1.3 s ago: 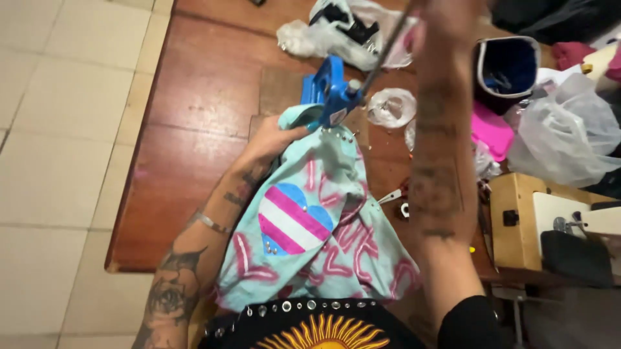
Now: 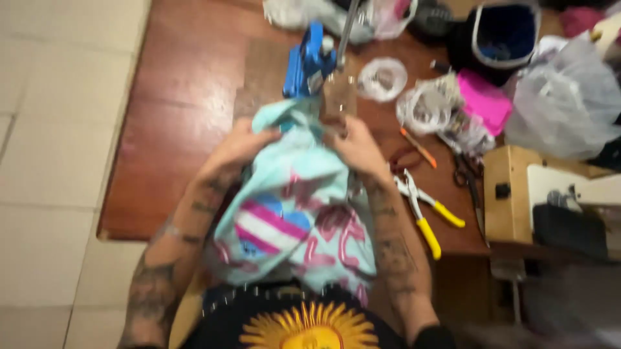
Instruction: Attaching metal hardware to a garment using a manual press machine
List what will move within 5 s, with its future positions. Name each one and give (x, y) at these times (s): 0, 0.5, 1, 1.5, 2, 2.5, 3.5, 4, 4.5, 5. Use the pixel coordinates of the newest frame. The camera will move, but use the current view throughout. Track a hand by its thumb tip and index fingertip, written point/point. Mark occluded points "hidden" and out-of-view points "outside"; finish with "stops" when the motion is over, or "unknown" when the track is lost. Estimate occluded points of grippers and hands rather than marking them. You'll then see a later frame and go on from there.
mint and pink printed garment: (296, 204) (296, 221) (300, 228) (298, 226) (301, 227) (302, 226) (309, 206) (303, 201) (300, 205) (301, 206)
small metal rivet post: hidden hidden hidden hidden hidden hidden hidden hidden (310, 142) (323, 145)
left hand: (284, 132)/(279, 133) (302, 177)/(297, 162) (304, 211)/(304, 178) (293, 190)/(298, 177) (299, 197)/(304, 177) (303, 202)/(303, 180) (280, 175)/(277, 174) (291, 172)/(285, 168) (301, 195)/(296, 170) (301, 198)/(295, 169)
right hand: (319, 132)/(320, 118) (308, 187)/(317, 186) (323, 187)/(325, 182) (330, 192)/(338, 201) (331, 193)/(339, 203) (331, 199)/(338, 207) (344, 103)/(350, 100) (347, 100)/(352, 99) (313, 136)/(312, 134) (327, 135)/(324, 145)

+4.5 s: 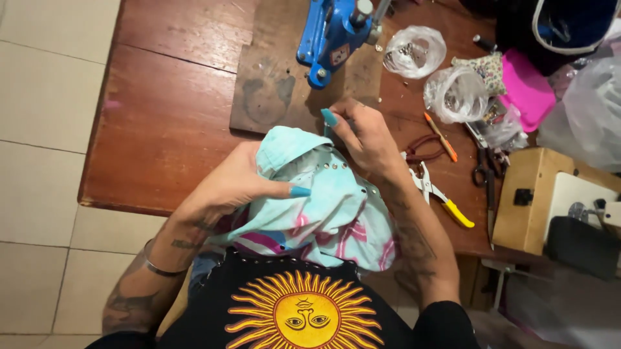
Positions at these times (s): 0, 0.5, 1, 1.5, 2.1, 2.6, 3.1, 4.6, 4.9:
mint and pink printed garment: (309, 206) (309, 206) (304, 210) (306, 216) (318, 230) (317, 232) (319, 229) (308, 242) (307, 246)
small metal rivet post: (327, 124) (342, 131) (334, 122) hidden hidden hidden hidden hidden hidden
left hand: (311, 195)/(308, 161) (310, 199)/(306, 159) (305, 203)/(305, 159) (309, 204)/(304, 167) (291, 237)/(294, 225) (291, 246)/(293, 230) (288, 219)/(287, 209) (275, 239)/(278, 225) (273, 242)/(274, 228)
right hand: (332, 117)/(331, 114) (350, 120)/(344, 130) (335, 117)/(334, 119) (296, 168)/(294, 168) (348, 200)/(351, 192) (350, 181)/(342, 187) (353, 106)/(358, 101) (306, 207)/(312, 208) (304, 207)/(309, 209)

